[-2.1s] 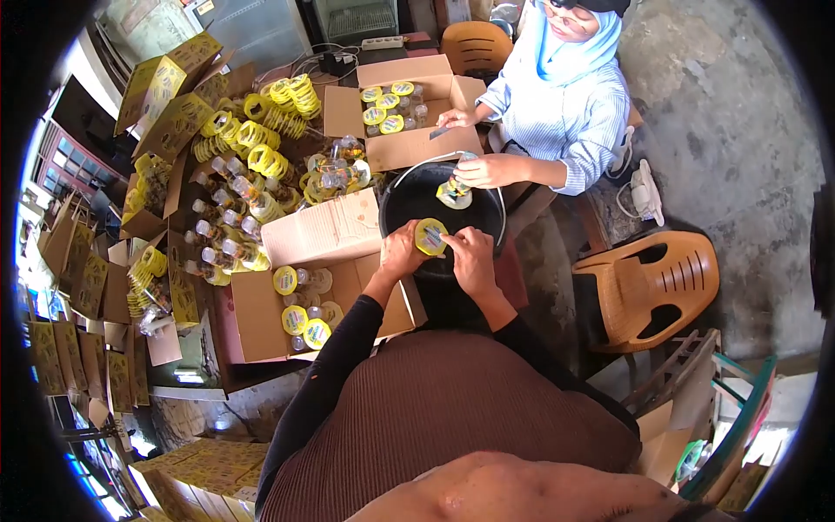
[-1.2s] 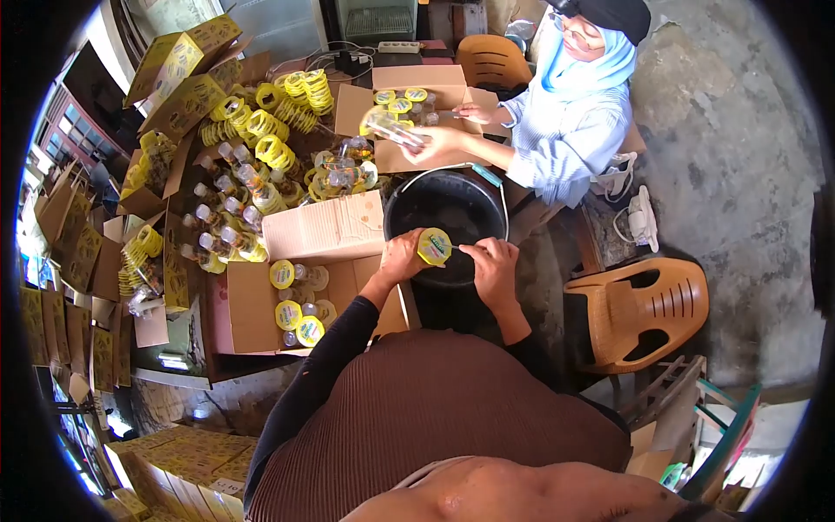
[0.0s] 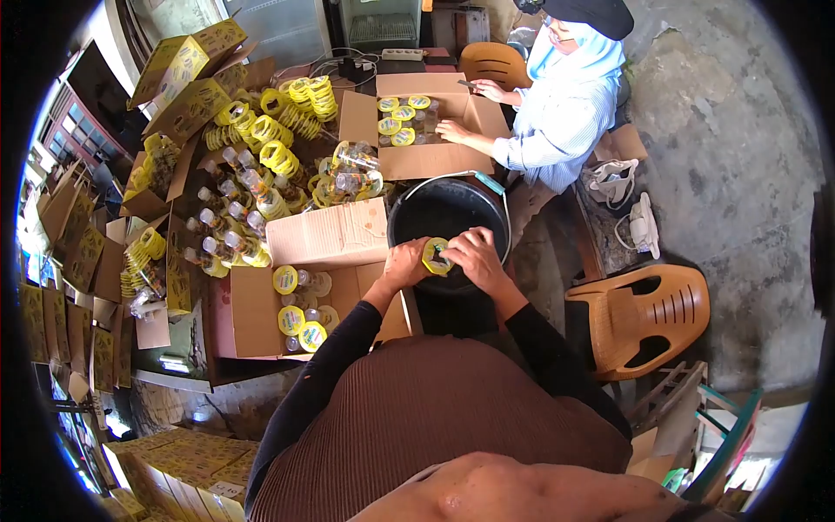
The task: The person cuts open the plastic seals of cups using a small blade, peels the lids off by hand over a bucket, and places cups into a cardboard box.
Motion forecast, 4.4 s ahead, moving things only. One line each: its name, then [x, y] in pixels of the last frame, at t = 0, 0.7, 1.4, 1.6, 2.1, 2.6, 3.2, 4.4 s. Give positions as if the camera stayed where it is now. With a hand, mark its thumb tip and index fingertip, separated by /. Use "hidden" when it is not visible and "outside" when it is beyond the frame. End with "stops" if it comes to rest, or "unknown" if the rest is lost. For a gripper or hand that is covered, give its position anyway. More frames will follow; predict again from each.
clear plastic cup with yellow seal: [437, 256] [438, 254] [435, 251] [436, 251] [439, 250] [457, 241] [451, 243] [429, 242]
small metal blade: [442, 253] [536, 248] hidden hidden hidden hidden hidden hidden
left hand: [443, 268]/[432, 237] [444, 269]/[431, 237] [446, 268]/[432, 235] [448, 268]/[433, 237] [449, 266]/[433, 236] [461, 248]/[455, 225] [454, 256]/[446, 231] [426, 215]/[438, 226]
right hand: [455, 252]/[448, 248] [539, 257]/[538, 248] [513, 281]/[520, 274] [525, 263]/[530, 253] [463, 236]/[465, 224] [467, 232]/[456, 228] [461, 230]/[451, 228] [427, 261]/[444, 231]

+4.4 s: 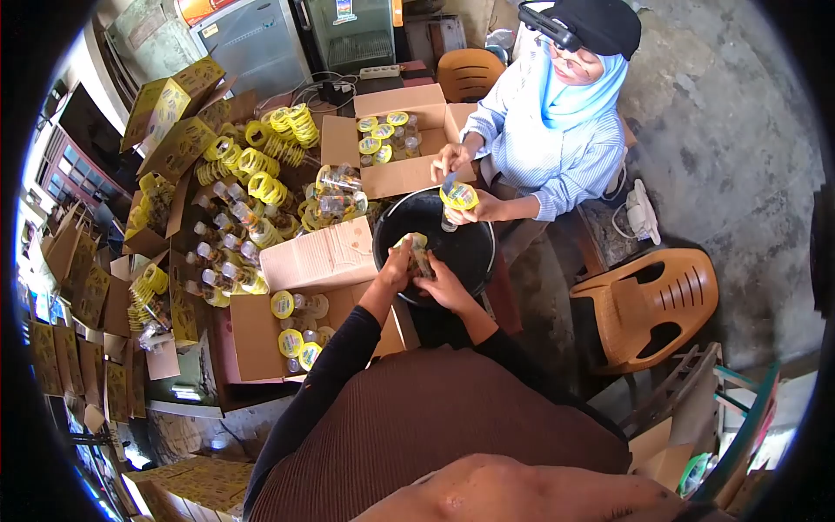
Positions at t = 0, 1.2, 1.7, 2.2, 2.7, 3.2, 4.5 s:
clear plastic cup with yellow seal: [415, 256] [431, 279] [416, 274] [369, 252] [310, 212] hidden hidden
clear plastic cup with yellow seal: [318, 335] [318, 335] [318, 335] [318, 335] [318, 335] [318, 335] [343, 326]
left hand: [409, 229]/[423, 239] [432, 296]/[430, 258] [417, 285]/[414, 260] [368, 260]/[359, 243] [313, 218]/[304, 197] [320, 250]/[317, 230] [339, 331]/[333, 323]
right hand: [413, 275]/[428, 244] [432, 280]/[439, 266] [438, 279]/[443, 254] [453, 279]/[453, 265] [470, 279]/[469, 265] [500, 294]/[506, 289] [494, 305]/[498, 300]

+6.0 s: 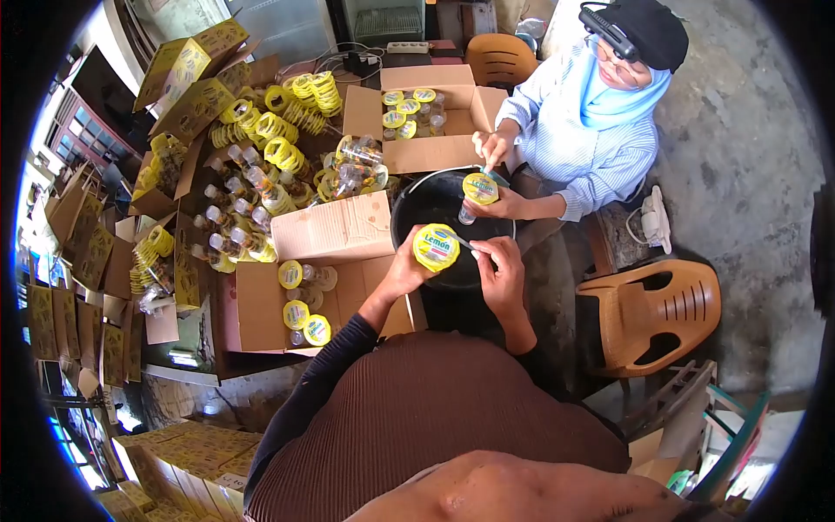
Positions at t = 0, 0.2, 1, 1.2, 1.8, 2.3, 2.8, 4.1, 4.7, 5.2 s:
clear plastic cup with yellow seal: [436, 247] [442, 256] [443, 254] [444, 257] [444, 258] [445, 258] [448, 262] [440, 249] [435, 243] [437, 258]
small metal blade: [463, 241] [461, 244] [452, 252] [449, 255] [447, 261] [462, 258] [444, 264] hidden hidden hidden
right hand: [481, 251]/[476, 239] [480, 258]/[474, 245] [466, 262]/[457, 249] [465, 264]/[458, 250] [461, 267]/[453, 259] [487, 262]/[476, 255] [461, 263]/[452, 261] [538, 279]/[541, 271] [540, 257]/[543, 253] [453, 226]/[437, 222]

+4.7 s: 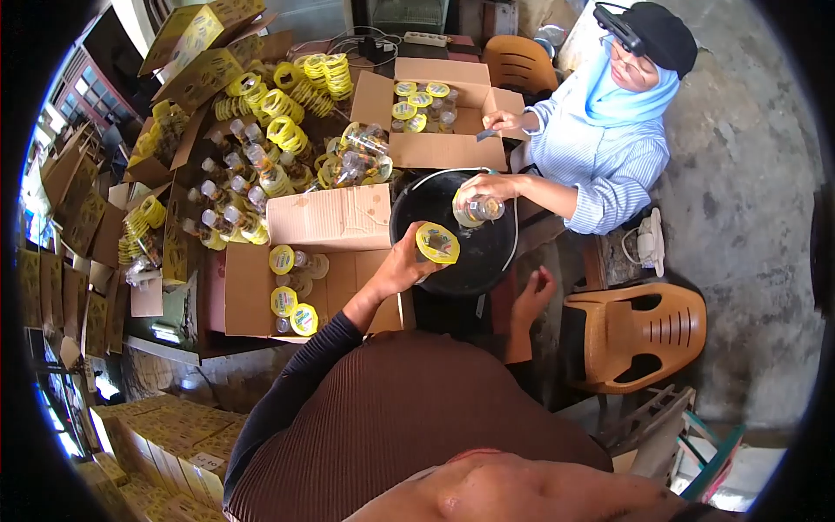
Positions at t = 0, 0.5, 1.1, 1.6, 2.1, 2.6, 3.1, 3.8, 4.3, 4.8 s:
clear plastic cup with yellow seal: [436, 245] [435, 260] [441, 257] [455, 246] [455, 249] [453, 270] [458, 265] [465, 264] [466, 263] [465, 271]
left hand: [442, 262]/[431, 222] [453, 265]/[440, 239] [451, 229]/[434, 218] [438, 215]/[450, 235] [443, 228]/[444, 234] [442, 239]/[443, 235] unknown
right hand: [538, 270]/[541, 266] [455, 229]/[438, 223] [457, 239]/[439, 237] [448, 265]/[460, 233] [456, 259]/[471, 236] [459, 267]/[467, 244] [461, 267]/[471, 244] [470, 268]/[481, 250] [469, 274]/[479, 256] [464, 274]/[476, 257]

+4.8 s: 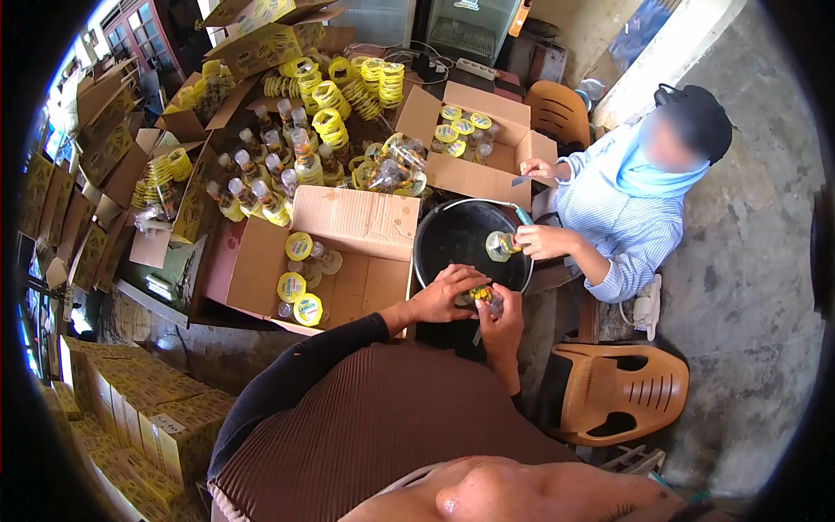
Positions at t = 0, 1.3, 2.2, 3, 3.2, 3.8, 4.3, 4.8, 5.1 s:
clear plastic cup with yellow seal: [480, 296] [439, 280] [420, 241] [352, 180] hidden hidden hidden hidden hidden
left hand: [469, 310]/[486, 280] [433, 290]/[447, 271] [422, 254]/[418, 228] [370, 198]/[369, 170] [377, 229]/[374, 207] [323, 293]/[317, 275] [329, 317]/[305, 275] [320, 320]/[309, 290] [325, 313]/[317, 285]
right hand: [479, 299]/[493, 285] [475, 295]/[475, 285] [475, 296]/[474, 290] [475, 299]/[472, 291] [482, 297]/[482, 289] [493, 330]/[502, 328] [474, 333]/[488, 329] [474, 335]/[484, 332] [480, 330]/[488, 330]

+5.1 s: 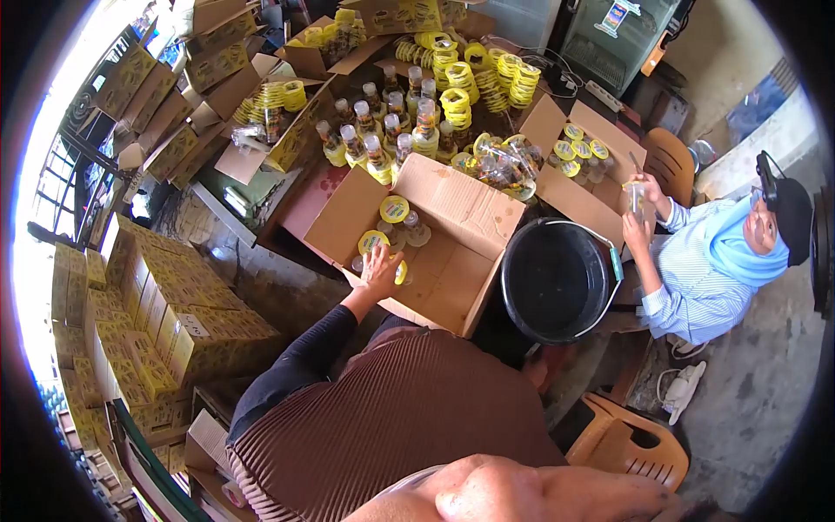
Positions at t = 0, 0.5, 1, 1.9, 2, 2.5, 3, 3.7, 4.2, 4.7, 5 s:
clear plastic cup with yellow seal: [395, 271] [443, 279] [441, 272] [540, 285] [540, 286] [544, 282] [554, 286] [542, 286] [547, 296] stops
left hand: [396, 280]/[399, 252] [445, 292]/[452, 257] [443, 284]/[443, 252] [530, 295]/[552, 270] [527, 292]/[553, 269] [525, 289]/[550, 267] [532, 292]/[554, 267] [521, 301]/[536, 259] [530, 310]/[537, 264] stops
right hand: [531, 351]/[537, 354] [530, 351]/[534, 356] [528, 352]/[532, 357] [529, 350]/[533, 356] [530, 350]/[533, 357] [540, 357]/[545, 359] [577, 372]/[579, 374] [549, 311]/[550, 311] [567, 326]/[569, 315] [551, 317]/[549, 305] [550, 317]/[546, 305]

